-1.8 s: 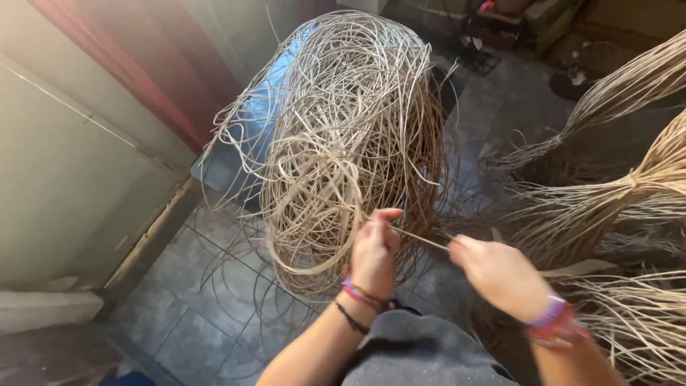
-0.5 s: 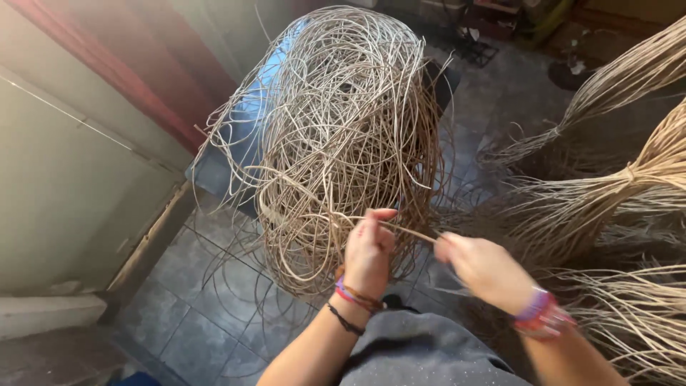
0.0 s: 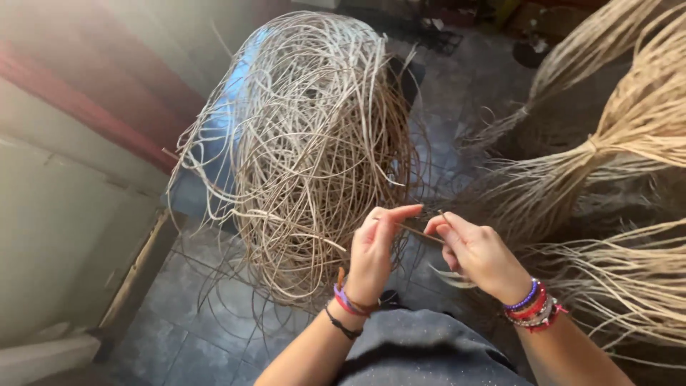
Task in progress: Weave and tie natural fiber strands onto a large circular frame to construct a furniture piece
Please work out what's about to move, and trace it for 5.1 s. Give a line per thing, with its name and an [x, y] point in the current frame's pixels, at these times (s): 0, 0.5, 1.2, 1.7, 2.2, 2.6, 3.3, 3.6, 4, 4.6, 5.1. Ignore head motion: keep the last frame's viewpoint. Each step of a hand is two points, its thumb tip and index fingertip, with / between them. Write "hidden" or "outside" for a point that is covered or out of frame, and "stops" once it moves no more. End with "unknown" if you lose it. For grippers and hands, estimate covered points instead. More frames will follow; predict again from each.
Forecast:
tan fiber strand: [422, 235] [486, 305] [642, 356] outside outside outside outside outside outside outside outside
left hand: [392, 212]/[418, 204] [490, 255]/[519, 242] [615, 250]/[626, 251] outside outside outside outside outside outside outside outside
right hand: [442, 225]/[426, 228] [471, 269]/[456, 285] outside outside outside outside outside outside outside outside outside

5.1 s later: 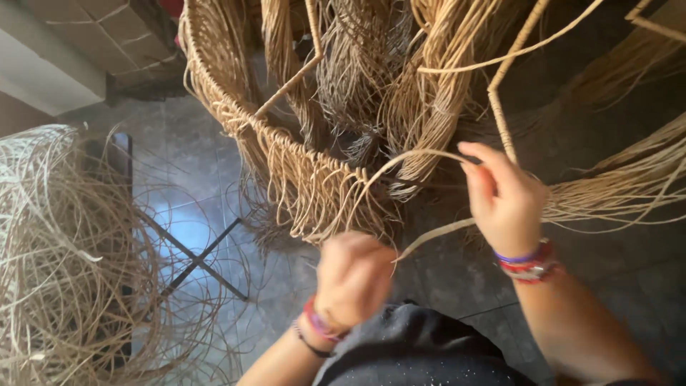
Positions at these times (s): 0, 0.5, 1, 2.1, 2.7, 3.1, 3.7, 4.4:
tan fiber strand: [434, 153] [454, 186] [473, 199] [449, 214] [449, 209] [438, 213] [433, 210] [425, 209]
left hand: [391, 267]/[399, 255] [430, 221]/[423, 229] [471, 197]/[466, 196] [437, 258]/[447, 272] [449, 271]/[464, 266] [420, 280]/[419, 287] [425, 257]/[404, 262] [441, 233]/[443, 230]
right hand: [467, 162]/[461, 150] [465, 223]/[464, 194] [474, 217]/[480, 225] [453, 229]/[450, 223] [465, 226]/[454, 216] [462, 221]/[449, 211] [452, 223]/[440, 214] [445, 221]/[431, 206]

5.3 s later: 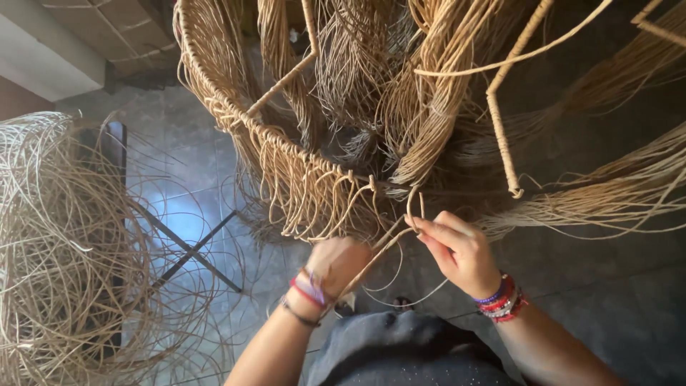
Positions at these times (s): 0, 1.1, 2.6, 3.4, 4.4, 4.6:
tan fiber strand: [407, 218] [410, 212] [375, 197] hidden hidden hidden
left hand: [397, 250]/[392, 253] [370, 125]/[381, 139] [339, 208]/[349, 233] [176, 294]/[190, 277] outside outside
right hand: [418, 235]/[409, 224] [423, 244]/[410, 241] [417, 205]/[416, 190] [225, 314]/[204, 303] [71, 231]/[38, 217] [91, 218]/[46, 208]

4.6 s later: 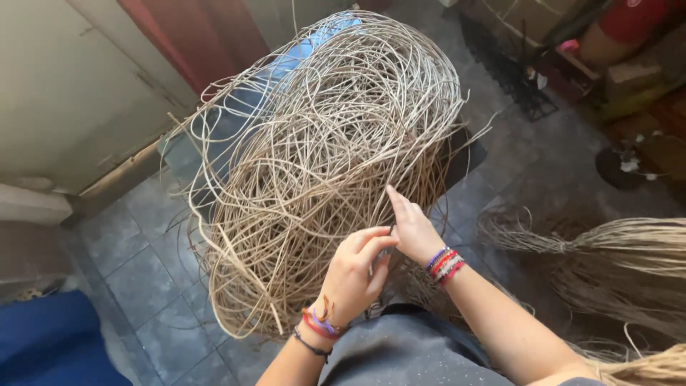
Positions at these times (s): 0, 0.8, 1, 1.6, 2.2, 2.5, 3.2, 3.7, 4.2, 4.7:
tan fiber strand: hidden [431, 289] [436, 348] outside outside outside [505, 375] outside outside outside
left hand: [385, 257]/[396, 242] [403, 252]/[428, 252] [418, 295]/[430, 310] outside outside outside [472, 280]/[473, 290] [472, 308]/[482, 326] [490, 322]/[494, 344] [515, 351]/[505, 377]
right hand: [397, 229]/[389, 187] [464, 324]/[445, 324] [465, 364]/[450, 353] outside outside outside outside outside outside outside

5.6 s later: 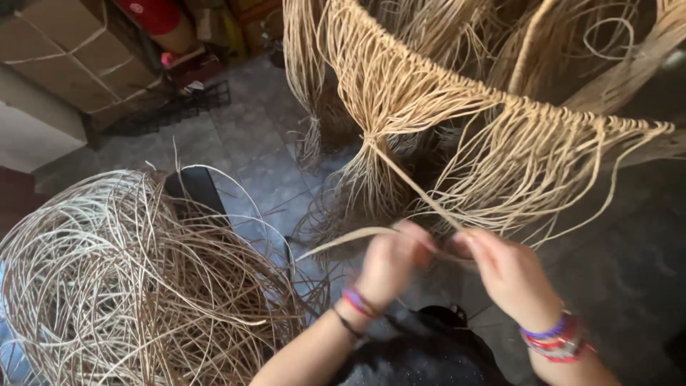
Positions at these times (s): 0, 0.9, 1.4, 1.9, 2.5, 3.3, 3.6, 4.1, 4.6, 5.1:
tan fiber strand: [445, 253] [522, 256] [602, 286] outside outside outside outside outside outside outside
left hand: [420, 246]/[432, 252] [471, 252]/[482, 267] [568, 256]/[582, 270] [642, 259]/[661, 278] outside outside [680, 235]/[670, 237] [657, 258]/[643, 268] [665, 262]/[652, 269] [650, 269]/[630, 268]
right hand: [471, 244]/[456, 238] [563, 266]/[552, 263] [630, 291]/[610, 294] outside outside outside outside outside outside outside

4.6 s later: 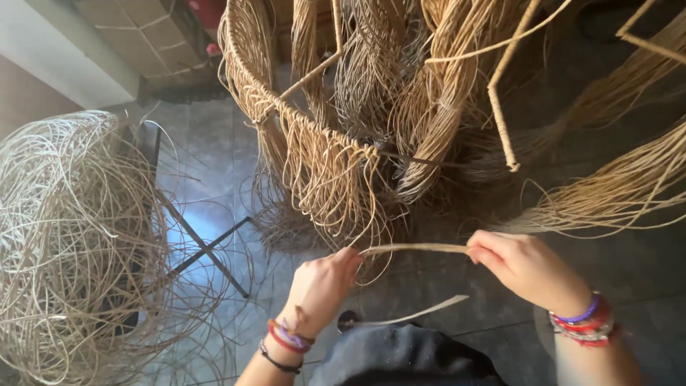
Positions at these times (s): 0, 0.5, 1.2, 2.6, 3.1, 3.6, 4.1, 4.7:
tan fiber strand: [423, 247] [405, 238] [414, 236] [440, 175] [431, 174] [448, 181] [449, 181] [457, 195]
left hand: [360, 261]/[354, 266] [346, 263]/[339, 260] [416, 268]/[405, 206] [394, 212]/[395, 204] [432, 184]/[421, 155] [452, 215]/[450, 219] [409, 156]/[420, 151] [420, 249]/[406, 204]
right hand: [474, 251]/[477, 260] [448, 242]/[448, 246] [414, 260]/[418, 262] [488, 173]/[465, 168] [437, 163]/[432, 156] [455, 230]/[448, 207] [466, 198]/[458, 194] [465, 199]/[459, 206]

